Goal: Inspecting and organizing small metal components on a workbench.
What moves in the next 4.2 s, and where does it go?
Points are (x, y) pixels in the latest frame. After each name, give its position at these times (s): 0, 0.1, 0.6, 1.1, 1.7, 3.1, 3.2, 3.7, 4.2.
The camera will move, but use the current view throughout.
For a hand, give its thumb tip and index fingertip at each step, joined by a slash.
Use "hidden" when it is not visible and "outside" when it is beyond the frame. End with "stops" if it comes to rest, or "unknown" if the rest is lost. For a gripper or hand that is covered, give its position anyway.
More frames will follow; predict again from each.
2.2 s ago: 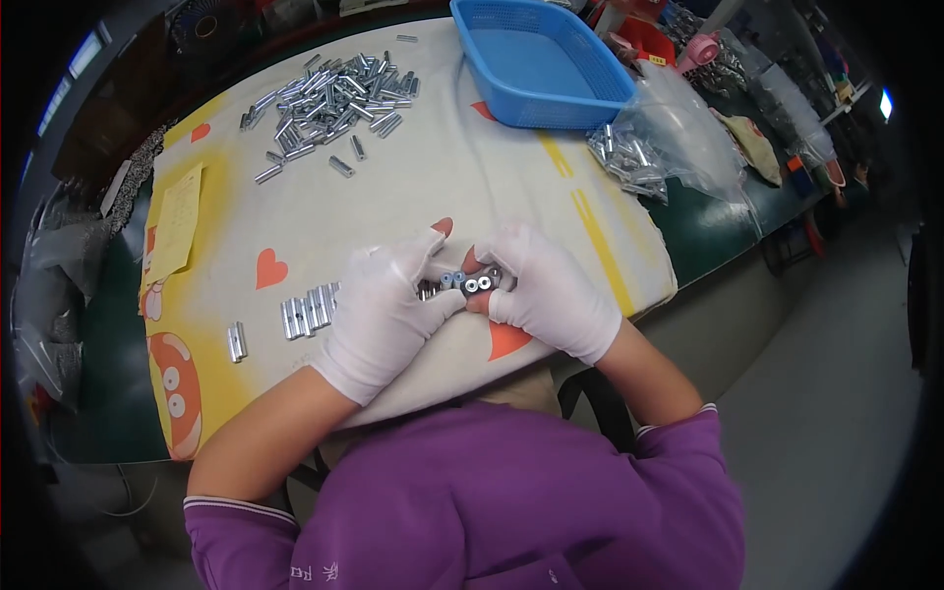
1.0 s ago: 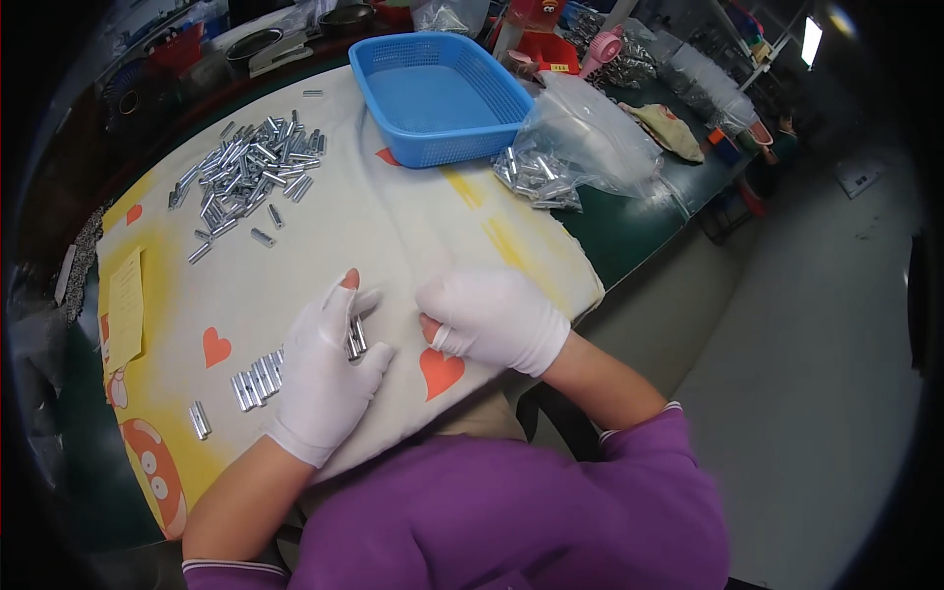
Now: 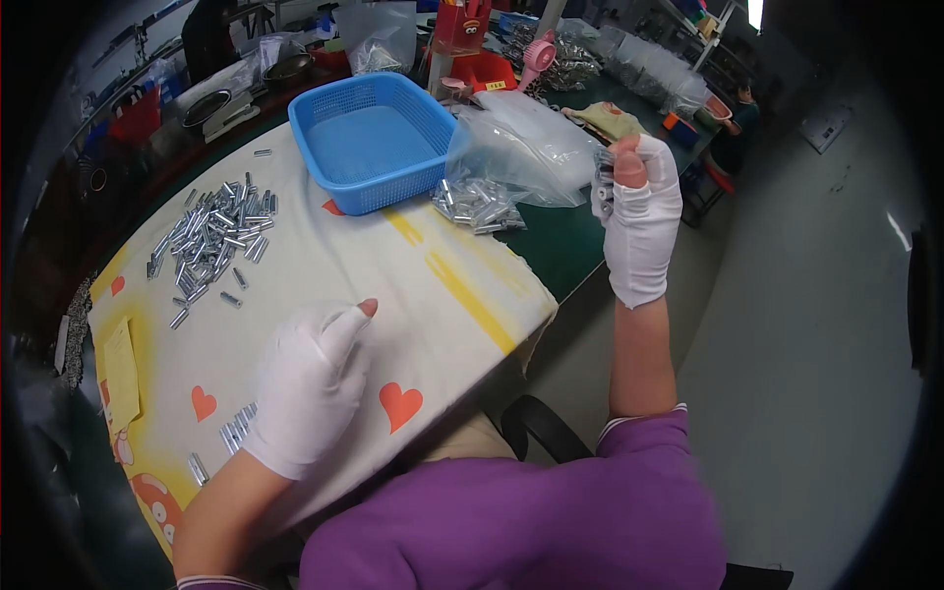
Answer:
bunch of silver cylinders: (603, 183) (579, 133) hidden hidden hidden hidden hidden hidden hidden
bunch of silver cylinders: hidden hidden hidden (303, 394) (310, 380) (281, 412) (283, 415) (375, 359) (516, 267)
left hand: (357, 349)/(370, 304) (423, 264)/(452, 217) (492, 163)/(497, 150) (393, 129)/(389, 111) (304, 398)/(285, 379) (310, 419)/(273, 343) (309, 421)/(274, 343) (304, 420)/(278, 357) (293, 418)/(275, 362)
right hand: (613, 147)/(602, 153) (570, 127)/(572, 125) (494, 160)/(496, 151) (495, 106)/(482, 101) (329, 392)/(312, 355) (301, 423)/(298, 404) (306, 419)/(302, 406) (358, 322)/(369, 338) (533, 232)/(512, 249)

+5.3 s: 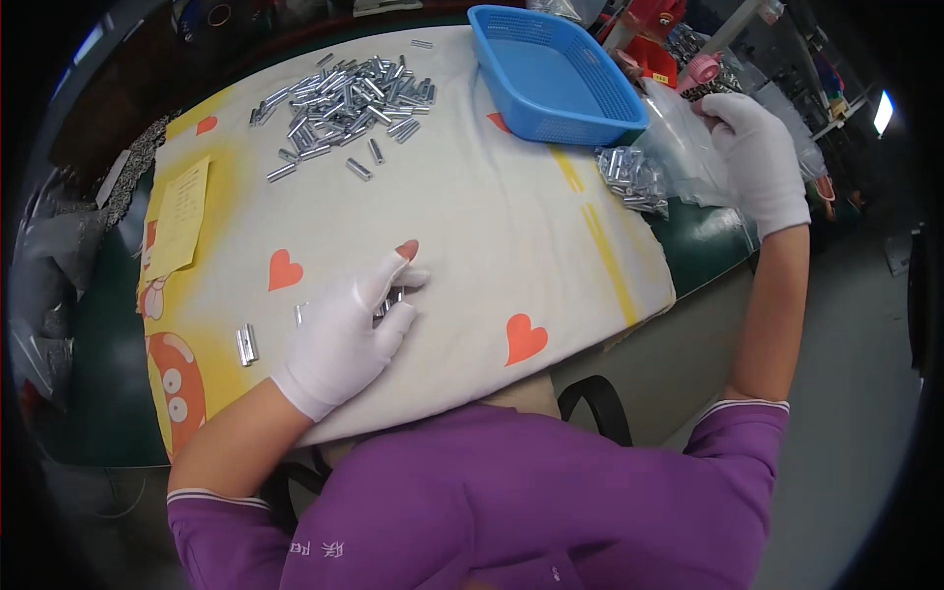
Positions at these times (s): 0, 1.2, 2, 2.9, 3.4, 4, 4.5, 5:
bunch of silver cylinders: (388, 301) (367, 313) (356, 327) (510, 224) (518, 203) (500, 219) (463, 296) (464, 303)
left hand: (401, 309)/(408, 253) (367, 325)/(354, 268) (379, 336)/(354, 252) (277, 314)/(245, 229) (286, 309)/(260, 233) (300, 303)/(287, 244) (434, 315)/(424, 259) (440, 313)/(429, 248)
right hand: (707, 120)/(697, 103) (388, 329)/(380, 301) (365, 347)/(359, 319) (509, 165)/(493, 213) (526, 168)/(508, 191) (477, 203)/(486, 215) (457, 323)/(453, 292) (456, 359)/(446, 294)

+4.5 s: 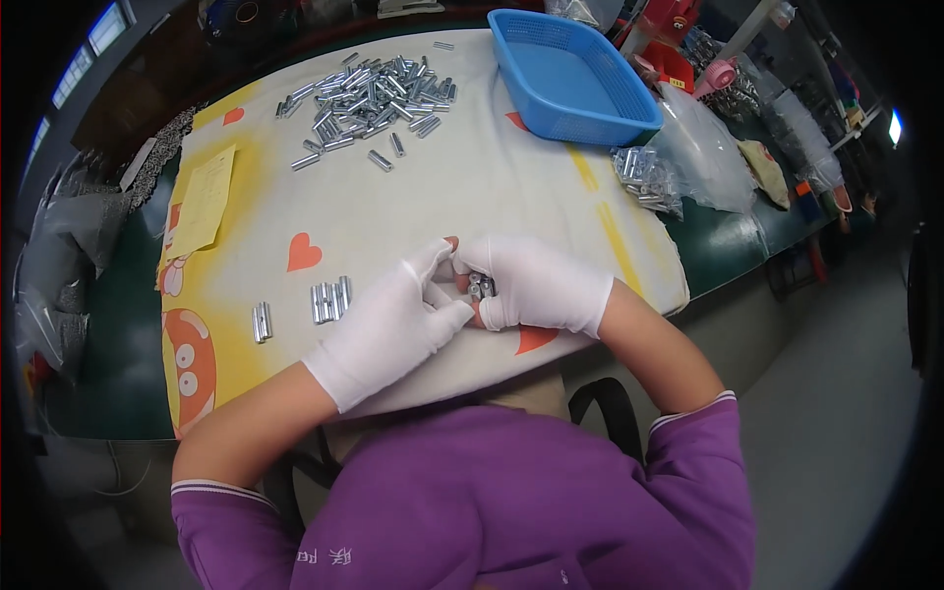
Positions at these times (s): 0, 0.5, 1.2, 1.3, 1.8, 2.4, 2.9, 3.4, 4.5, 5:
bunch of silver cylinders: (481, 286) (482, 293) (734, 162) (774, 152) hidden hidden hidden hidden hidden hidden
bunch of silver cylinders: (332, 301) (332, 301) (332, 301) (332, 301) (332, 301) (348, 295) (358, 298) (358, 300) (360, 308) (431, 266)
left hand: (451, 302)/(445, 248) (458, 301)/(450, 237) (447, 302)/(449, 234) (443, 297)/(448, 232) (265, 290)/(258, 252) (347, 316)/(335, 282) (362, 308)/(351, 287) (359, 318)/(343, 289) (358, 330)/(317, 264) (362, 337)/(324, 261)
right hand: (473, 312)/(471, 282) (471, 347)/(464, 283) (723, 141)/(731, 153) (740, 124)/(754, 130) (711, 150)/(697, 133) (382, 313)/(370, 267) (386, 312)/(363, 272) (387, 316)/(365, 274) (370, 333)/(355, 297) (393, 326)/(392, 312)

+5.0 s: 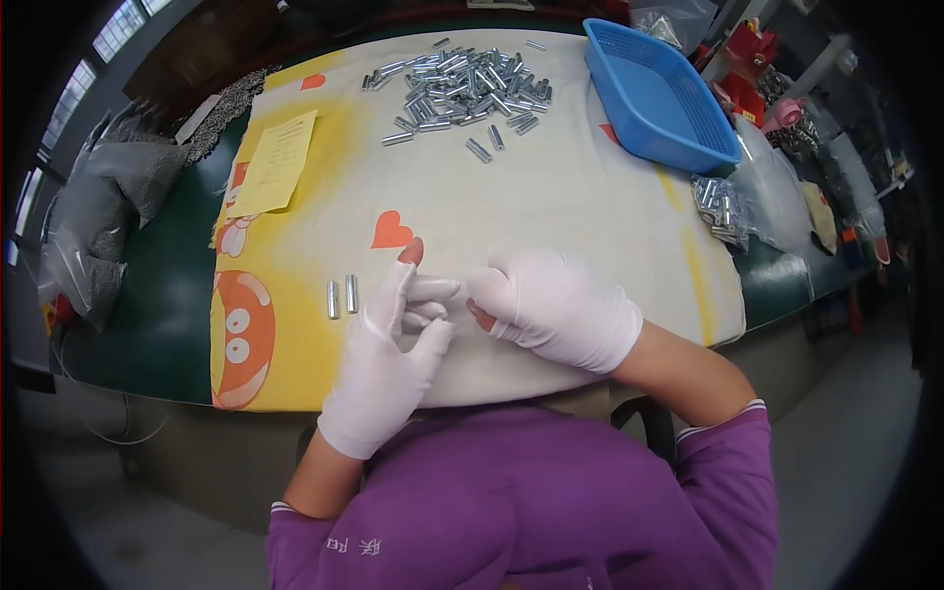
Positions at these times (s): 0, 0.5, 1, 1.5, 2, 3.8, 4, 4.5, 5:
bunch of silver cylinders: (530, 266) (601, 237) (615, 207) (704, 192) hidden hidden hidden hidden hidden
pair of silver cylinders: (342, 296) (342, 296) (342, 296) (342, 296) hidden (384, 260) (388, 254) hidden hidden
handful of silver cylinders: hidden hidden hidden hidden hidden (465, 233) (487, 241) (494, 247) (512, 266)
left hand: (445, 325)/(417, 242) (425, 317)/(405, 250) (421, 318)/(399, 253) (420, 317)/(399, 252) (383, 310)/(368, 252) (390, 278)/(387, 251) (428, 294)/(419, 216) (476, 272)/(461, 243) (460, 257)/(440, 239)
right hand: (482, 318)/(484, 304) (598, 186)/(579, 230) (629, 178)/(609, 193) (727, 171)/(703, 172) (766, 201)/(757, 188) (486, 257)/(468, 238) (530, 257)/(491, 212) (534, 265)/(521, 221) (550, 281)/(519, 248)

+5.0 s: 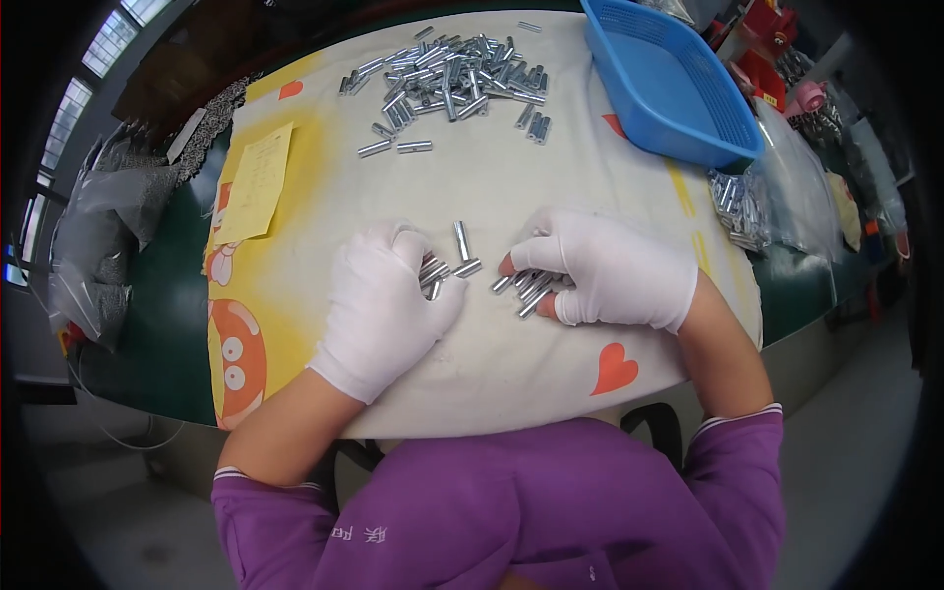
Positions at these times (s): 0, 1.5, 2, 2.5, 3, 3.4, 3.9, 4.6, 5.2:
handful of silver cylinders: (509, 280) (467, 301) (468, 308) (470, 323) stops
handful of silver cylinders: hidden hidden hidden hidden hidden (390, 128) (362, 200) (355, 327) (379, 331)
left hand: (448, 278)/(424, 260) (386, 300)/(373, 294) (439, 330)/(404, 303) (378, 319)/(351, 287) (384, 341)/(359, 322) (331, 228)/(316, 219) (304, 219)/(299, 208) (349, 349)/(321, 306) (363, 326)/(350, 310)
right hand: (547, 303)/(511, 267) (458, 247)/(417, 283) (472, 170)/(384, 247) (468, 235)/(431, 233) (414, 300)/(382, 293) (393, 153)/(415, 120) (381, 212)/(347, 191) (322, 242)/(305, 264) (445, 144)/(427, 136)

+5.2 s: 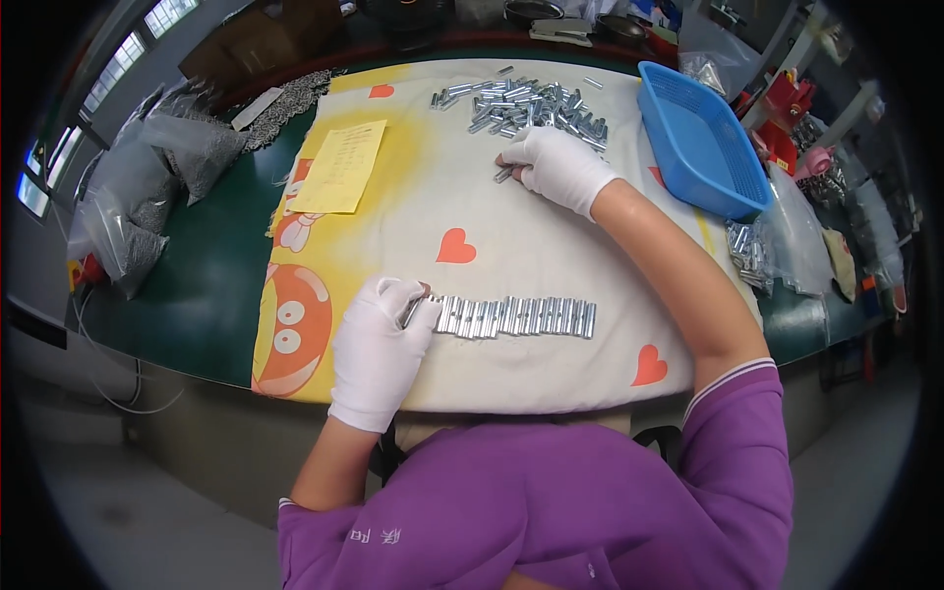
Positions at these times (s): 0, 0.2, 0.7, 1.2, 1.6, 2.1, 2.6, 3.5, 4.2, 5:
handful of silver cylinders: (535, 317) (535, 317) (535, 317) (535, 317) (535, 317) (535, 317) (514, 318) (515, 326) (511, 326) (528, 327)
handful of silver cylinders: (507, 171) (489, 151) (462, 143) (458, 150) (462, 158) (398, 314) (402, 315) (406, 317) (403, 317) (417, 313)
left hand: (431, 312)/(420, 296) (428, 311)/(426, 297) (419, 300)/(416, 293) (401, 293)/(405, 279) (391, 287)/(398, 266) (373, 330)/(355, 289) (401, 340)/(385, 295) (399, 349)/(389, 293) (384, 341)/(369, 306) (534, 401)/(557, 345)
right hand: (518, 170)/(502, 161) (501, 146)/(495, 144) (486, 145)/(468, 141) (466, 151)/(462, 144) (472, 164)/(469, 151) (411, 291)/(383, 301) (417, 211)/(365, 252) (501, 216)/(414, 271) (418, 217)/(354, 270) (647, 353)/(648, 333)

